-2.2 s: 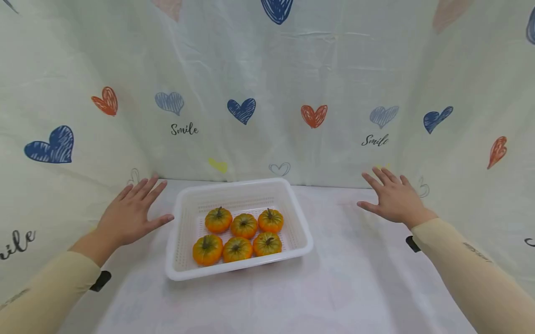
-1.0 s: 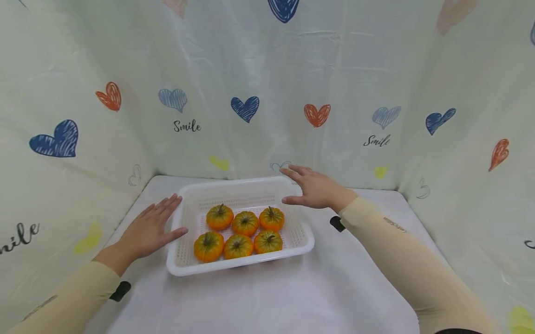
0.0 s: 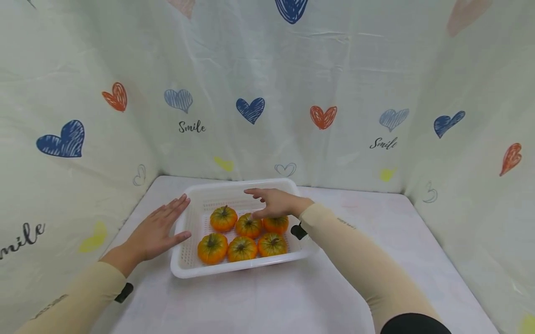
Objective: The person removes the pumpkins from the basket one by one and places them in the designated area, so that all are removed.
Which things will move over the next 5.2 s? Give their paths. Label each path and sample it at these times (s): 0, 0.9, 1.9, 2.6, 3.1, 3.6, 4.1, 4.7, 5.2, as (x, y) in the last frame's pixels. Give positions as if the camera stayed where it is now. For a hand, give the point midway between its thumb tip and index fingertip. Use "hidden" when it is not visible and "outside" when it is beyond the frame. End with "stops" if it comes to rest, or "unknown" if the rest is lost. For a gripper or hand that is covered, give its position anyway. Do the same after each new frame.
small orange pumpkin: (248, 225) (248, 226) (249, 217) (249, 207) (259, 193) (303, 176) (330, 179) (326, 195) (319, 201)
right hand: (244, 206) (244, 228) (245, 218) (243, 208) (254, 194) (298, 175) (326, 178) (324, 194) (316, 200)

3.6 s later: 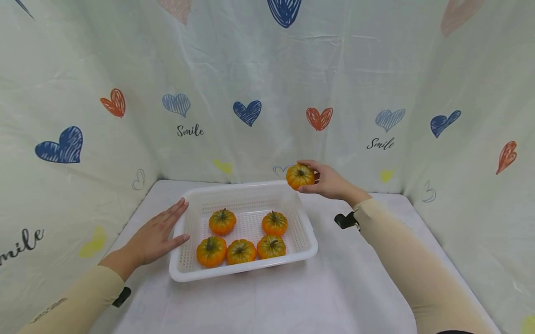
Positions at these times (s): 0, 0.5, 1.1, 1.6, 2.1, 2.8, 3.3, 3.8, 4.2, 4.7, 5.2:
small orange pumpkin: (300, 177) (327, 180) (324, 196) (317, 203) stops
right hand: (296, 177) (324, 179) (322, 195) (315, 201) (316, 202) (317, 202) (336, 190) (302, 163) (254, 172) (225, 198) (221, 210)

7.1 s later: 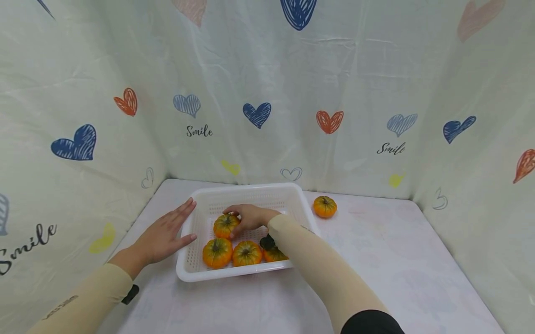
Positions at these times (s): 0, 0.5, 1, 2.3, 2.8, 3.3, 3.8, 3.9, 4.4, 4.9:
small orange pumpkin: (227, 226) (233, 216) (249, 201) (322, 189) (342, 196) (352, 200) (354, 202) (355, 203) (354, 206) (351, 208)
right hand: (222, 227) (227, 216) (242, 201) (317, 188) (339, 194) (349, 197) (352, 200) (352, 201) (353, 205) (350, 207)

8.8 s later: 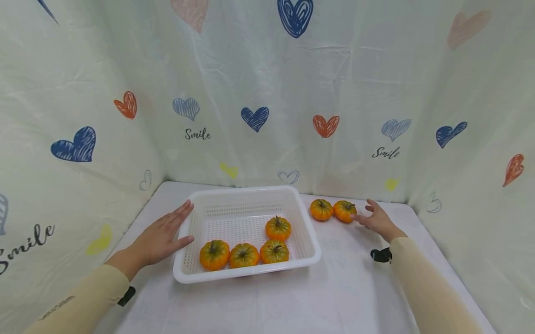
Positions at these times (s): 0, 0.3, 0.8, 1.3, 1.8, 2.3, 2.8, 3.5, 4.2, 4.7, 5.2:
small orange pumpkin: (278, 229) (278, 229) (278, 229) (278, 229) (274, 229) (260, 228) (254, 228) (254, 228) (254, 227) (255, 219) (258, 216)
right hand: (360, 209) (360, 190) (298, 180) (265, 201) (259, 211) (250, 213) (250, 214) (248, 224) (248, 228) (249, 221) (252, 217)

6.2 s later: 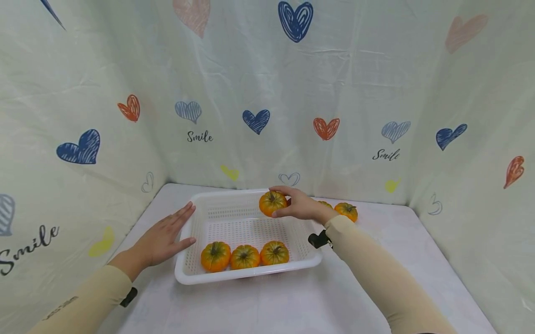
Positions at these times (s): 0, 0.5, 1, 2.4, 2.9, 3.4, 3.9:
small orange pumpkin: (273, 204) (284, 192) (315, 190) (371, 208) (375, 214) (374, 221) (370, 219)
right hand: (267, 202) (279, 191) (312, 189) (370, 205) (376, 212) (376, 218) (373, 218)

